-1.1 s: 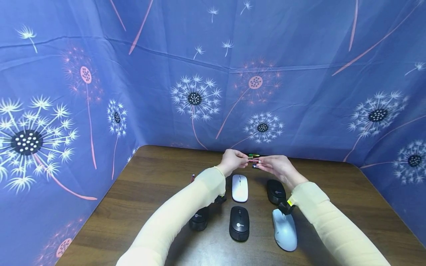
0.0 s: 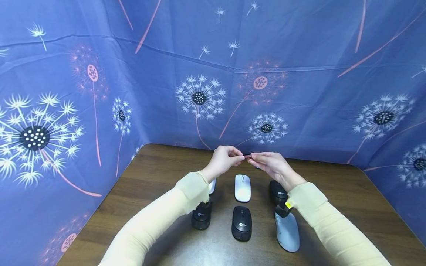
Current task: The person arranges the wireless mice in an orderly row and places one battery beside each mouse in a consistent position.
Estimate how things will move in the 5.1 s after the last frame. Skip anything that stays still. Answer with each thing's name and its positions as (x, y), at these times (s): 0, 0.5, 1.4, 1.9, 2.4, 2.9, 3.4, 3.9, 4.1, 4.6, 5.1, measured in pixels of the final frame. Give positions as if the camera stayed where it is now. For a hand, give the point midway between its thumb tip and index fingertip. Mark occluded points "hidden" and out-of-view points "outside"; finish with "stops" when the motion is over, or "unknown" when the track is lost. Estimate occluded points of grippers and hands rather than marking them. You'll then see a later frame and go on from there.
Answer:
dark red battery: (248, 157) (242, 163) (232, 176) (230, 181) (229, 185) stops
left hand: (248, 158) (244, 166) (235, 182) (233, 186) (232, 190) stops
right hand: (258, 156) (249, 160) (238, 173) (236, 177) (234, 180) stops

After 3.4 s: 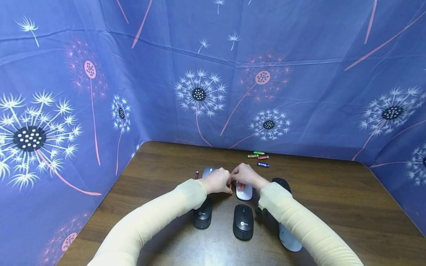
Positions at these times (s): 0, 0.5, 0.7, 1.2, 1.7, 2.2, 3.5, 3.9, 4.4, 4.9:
left hand: (234, 192) (233, 191) (233, 191) (234, 190) (233, 190) (234, 180) (259, 159) (262, 160) (263, 159) (267, 157)
right hand: (235, 180) (234, 179) (234, 179) (236, 179) (237, 179) (246, 175) (275, 159) (278, 161) (277, 162) (275, 164)

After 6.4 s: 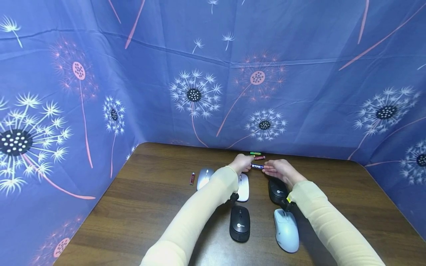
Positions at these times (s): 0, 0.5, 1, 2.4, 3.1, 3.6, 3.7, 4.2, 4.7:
blue battery: (258, 166) (256, 164) (256, 161) (256, 161) (259, 167) (261, 174) (261, 174) (262, 178) (265, 181)
left hand: (257, 162) (254, 160) (254, 159) (255, 161) (259, 169) (264, 179) (265, 181) (267, 185) (269, 189)
right hand: (270, 164) (269, 163) (269, 162) (269, 159) (271, 164) (270, 169) (270, 170) (271, 173) (272, 177)

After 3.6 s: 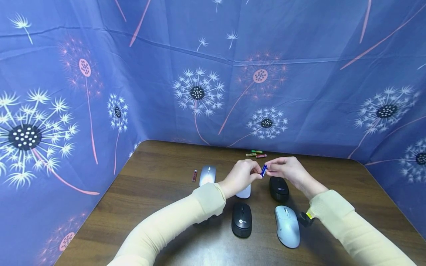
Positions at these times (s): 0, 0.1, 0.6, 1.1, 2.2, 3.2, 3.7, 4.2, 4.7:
blue battery: (264, 171) (264, 171) (264, 175) (266, 179) (266, 184) stops
left hand: (266, 176) (267, 177) (268, 182) (271, 186) (267, 192) stops
right hand: (272, 166) (272, 167) (272, 170) (273, 174) (274, 178) (271, 178) stops

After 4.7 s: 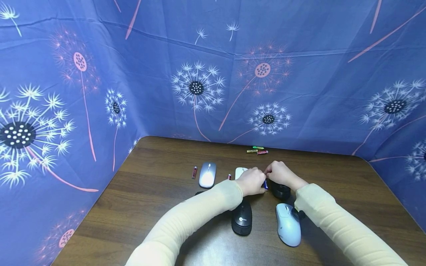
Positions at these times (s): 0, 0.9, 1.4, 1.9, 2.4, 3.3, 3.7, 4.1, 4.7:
left hand: (268, 188) (266, 187) (263, 169) (258, 158) (257, 156) (259, 155) (263, 157) stops
right hand: (271, 177) (274, 174) (276, 169) (278, 160) (281, 154) (277, 150) stops

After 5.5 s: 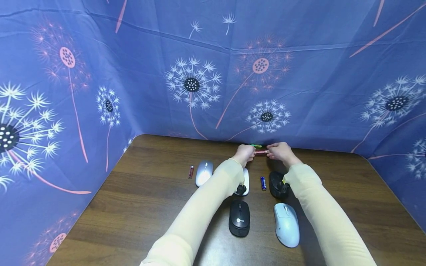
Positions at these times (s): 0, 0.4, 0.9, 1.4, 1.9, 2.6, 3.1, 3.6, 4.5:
pinkish red battery: (261, 152) (260, 151) (260, 148) (260, 146) (258, 146) (253, 148) (246, 151) (237, 156) (217, 175)
left hand: (260, 150) (257, 149) (260, 146) (260, 144) (257, 143) (252, 145) (244, 148) (236, 156) (214, 177)
right hand: (274, 149) (273, 148) (273, 148) (272, 147) (271, 145) (268, 147) (260, 152) (252, 157) (229, 174)

